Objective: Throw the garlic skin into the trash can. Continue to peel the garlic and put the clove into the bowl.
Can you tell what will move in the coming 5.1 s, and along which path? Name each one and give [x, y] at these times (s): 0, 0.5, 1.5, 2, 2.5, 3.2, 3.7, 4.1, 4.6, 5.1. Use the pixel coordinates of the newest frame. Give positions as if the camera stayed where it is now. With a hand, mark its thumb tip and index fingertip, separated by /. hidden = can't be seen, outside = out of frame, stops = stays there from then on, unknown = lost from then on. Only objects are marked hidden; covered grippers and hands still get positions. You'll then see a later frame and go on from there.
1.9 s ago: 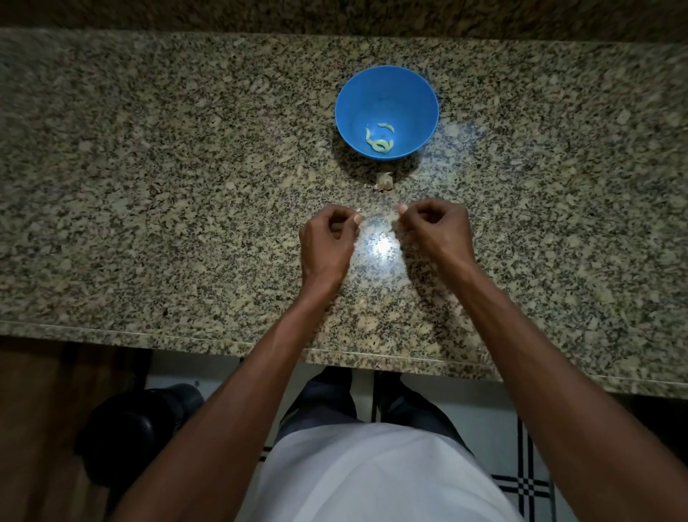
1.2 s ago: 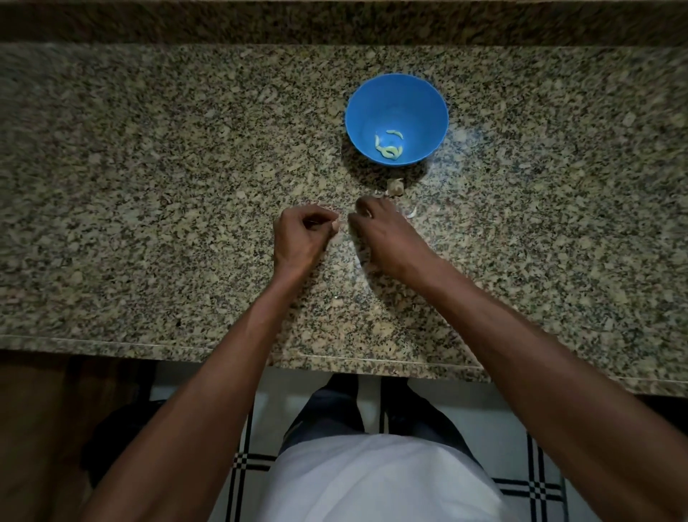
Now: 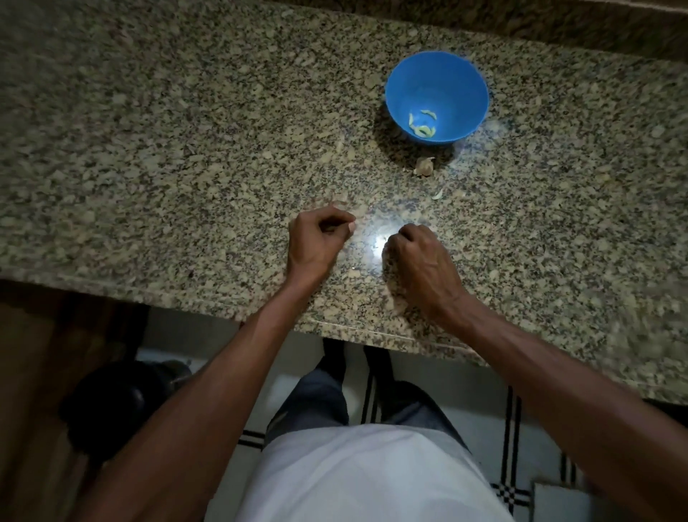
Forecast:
garlic bulb: [424, 167] [424, 167] [424, 167] [424, 167] [424, 167] [424, 167] [424, 167] [424, 167] [424, 178] [416, 185]
garlic clove: [439, 194] [439, 194] [439, 194] [439, 194] [439, 194] [439, 194] [439, 194] [448, 157] [462, 100] hidden
garlic skin scraps: hidden [130, 316] outside hidden hidden hidden hidden hidden hidden hidden
left hand: [353, 227]/[352, 220] [132, 354]/[123, 350] [2, 518]/outside [97, 452]/[94, 450] [108, 445]/[114, 440] [100, 348]/[105, 329] [345, 240]/[344, 215] [375, 199]/[372, 182] [437, 174]/[429, 163] [416, 182]/[415, 181]
right hand: [404, 257]/[399, 251] [140, 316]/[136, 316] outside [103, 440]/[104, 431] [102, 425]/[101, 414] [160, 330]/[168, 310] [431, 240]/[434, 229] [444, 202]/[440, 204] [469, 95]/[467, 92] [428, 187]/[427, 174]

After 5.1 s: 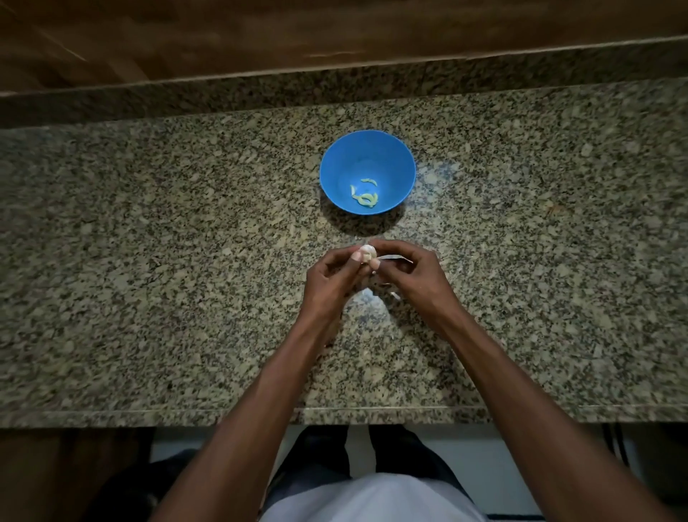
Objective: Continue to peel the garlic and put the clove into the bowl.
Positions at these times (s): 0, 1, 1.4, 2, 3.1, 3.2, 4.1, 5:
garlic bulb: [368, 254] [371, 283] [372, 286] [374, 287] [372, 284] [370, 285] [384, 263] [384, 263]
left hand: [361, 257]/[363, 254] [352, 284]/[358, 279] [352, 286]/[358, 282] [358, 288]/[362, 281] [363, 289]/[359, 282] [363, 288]/[359, 282] [355, 291]/[350, 286] [336, 304]/[336, 286]
right hand: [374, 261]/[371, 246] [364, 287]/[365, 273] [365, 289]/[366, 278] [368, 291]/[371, 280] [365, 289]/[367, 280] [362, 290]/[366, 280] [371, 281]/[366, 288] [390, 294]/[379, 295]

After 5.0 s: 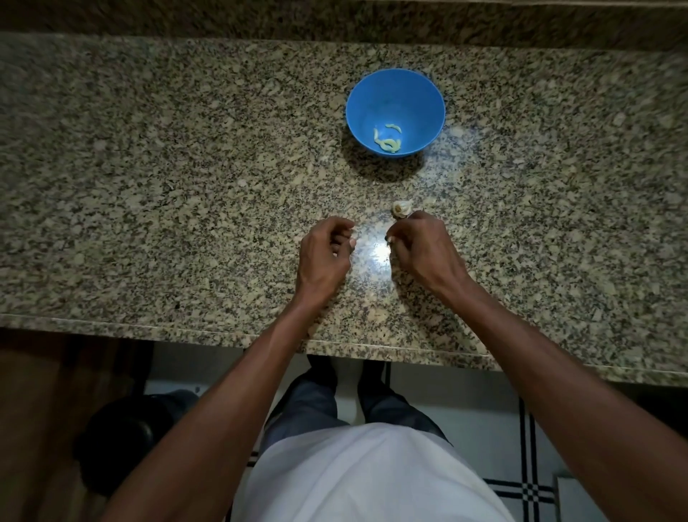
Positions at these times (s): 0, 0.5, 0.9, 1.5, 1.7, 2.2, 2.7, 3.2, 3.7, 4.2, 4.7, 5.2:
garlic clove: hidden hidden hidden [377, 240] [375, 239] [373, 226] [378, 231] [375, 230] [378, 241] [378, 235] [376, 237] [371, 228]
left hand: [348, 243]/[350, 225] [352, 239]/[354, 228] [357, 239]/[357, 229] [373, 242]/[375, 229] [370, 234]/[374, 227] [365, 224]/[367, 217] [372, 231]/[369, 231] [369, 232]/[372, 235] [368, 236]/[370, 233] [371, 235]/[373, 236] [367, 241]/[372, 241] [367, 228]/[371, 231]
right hand: [404, 238]/[392, 239] [390, 244]/[394, 254] [392, 254]/[393, 249] [383, 244]/[379, 238] [379, 237]/[380, 237] [379, 224]/[379, 220] [389, 238]/[386, 230] [381, 237]/[378, 227] [382, 238]/[384, 238] [393, 231]/[387, 228] [384, 238]/[383, 236] [374, 228]/[375, 227]

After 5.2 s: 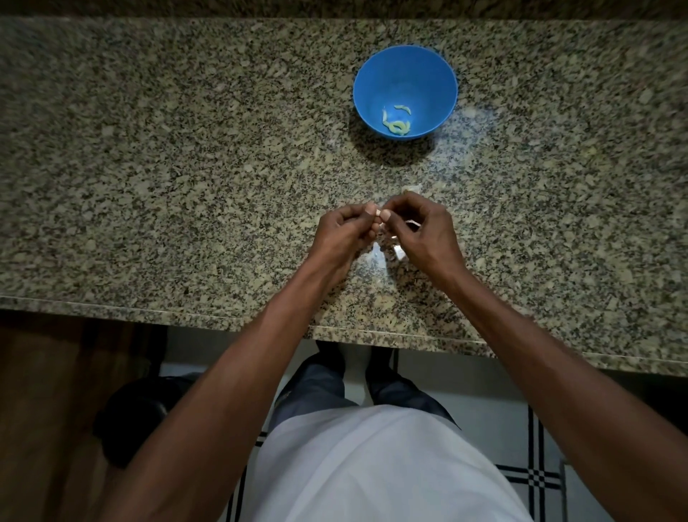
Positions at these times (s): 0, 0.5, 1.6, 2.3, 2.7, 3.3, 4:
left hand: [374, 213]/[378, 216] [375, 216]/[380, 216] [381, 220]/[381, 216] [376, 219]/[379, 216] [381, 223]/[382, 225] [385, 215]/[384, 211] [388, 205]/[386, 210]
right hand: [382, 214]/[383, 212] [388, 214]/[385, 213] [392, 222]/[391, 215] [396, 218]/[393, 223] [398, 218]/[394, 220] [389, 213]/[389, 209] [396, 212]/[395, 206]

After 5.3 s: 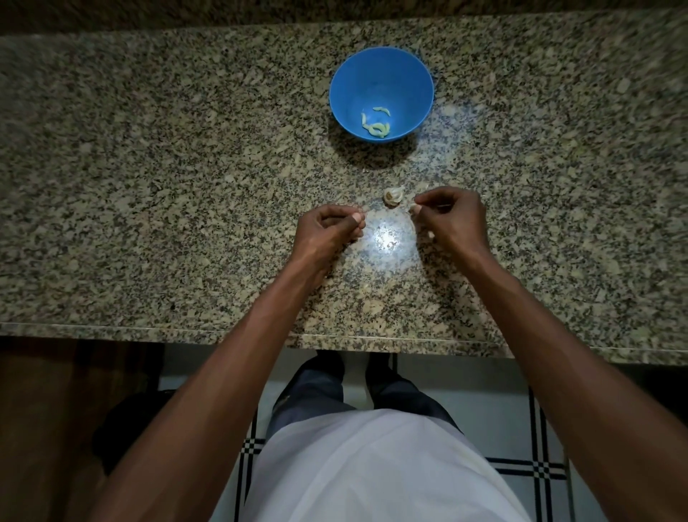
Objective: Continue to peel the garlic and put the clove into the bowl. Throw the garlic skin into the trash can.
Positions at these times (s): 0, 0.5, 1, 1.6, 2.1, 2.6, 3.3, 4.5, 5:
garlic skin scraps: [362, 219] [326, 217] [312, 236] [161, 318] outside outside [126, 468] hidden hidden
left hand: [357, 222]/[353, 217] [322, 220]/[321, 212] [310, 239]/[308, 231] [167, 321]/[159, 315] outside outside [131, 474]/[136, 468] [162, 342]/[169, 326] [346, 242]/[335, 213]
right hand: [418, 209]/[418, 200] [366, 240]/[369, 237] [349, 255]/[349, 258] [162, 309]/[157, 308] outside outside [125, 467]/[119, 467] [216, 333]/[224, 309] [410, 219]/[420, 200]

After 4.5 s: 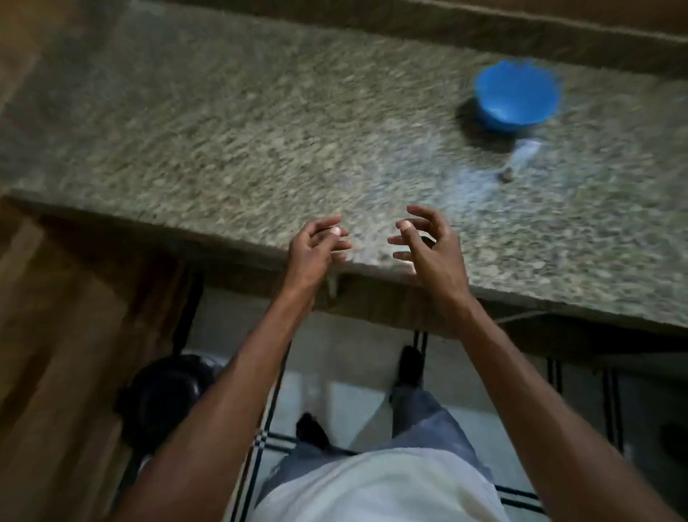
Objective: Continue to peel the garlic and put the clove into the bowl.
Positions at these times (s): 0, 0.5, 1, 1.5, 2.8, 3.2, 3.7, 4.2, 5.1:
garlic bulb: [507, 174] [507, 174] [507, 174] [507, 174] [498, 181] [496, 182] [495, 185] [503, 179] [497, 133]
garlic clove: hidden hidden [534, 170] [536, 101] [519, 107] stops
left hand: [337, 234]/[340, 224] [478, 197]/[465, 176] [476, 198]/[469, 170] [500, 174]/[490, 159] [497, 174]/[497, 170] [496, 176]/[494, 170] [499, 182]/[483, 178] [496, 180]/[484, 179] [499, 185]/[491, 183]
right hand: [404, 222]/[407, 209] [539, 184]/[544, 174] [555, 154]/[552, 153] [555, 84]/[548, 88] [509, 174]/[496, 176] [499, 182]/[495, 181] [495, 189]/[495, 183] [502, 186]/[503, 179] [503, 181]/[496, 188]

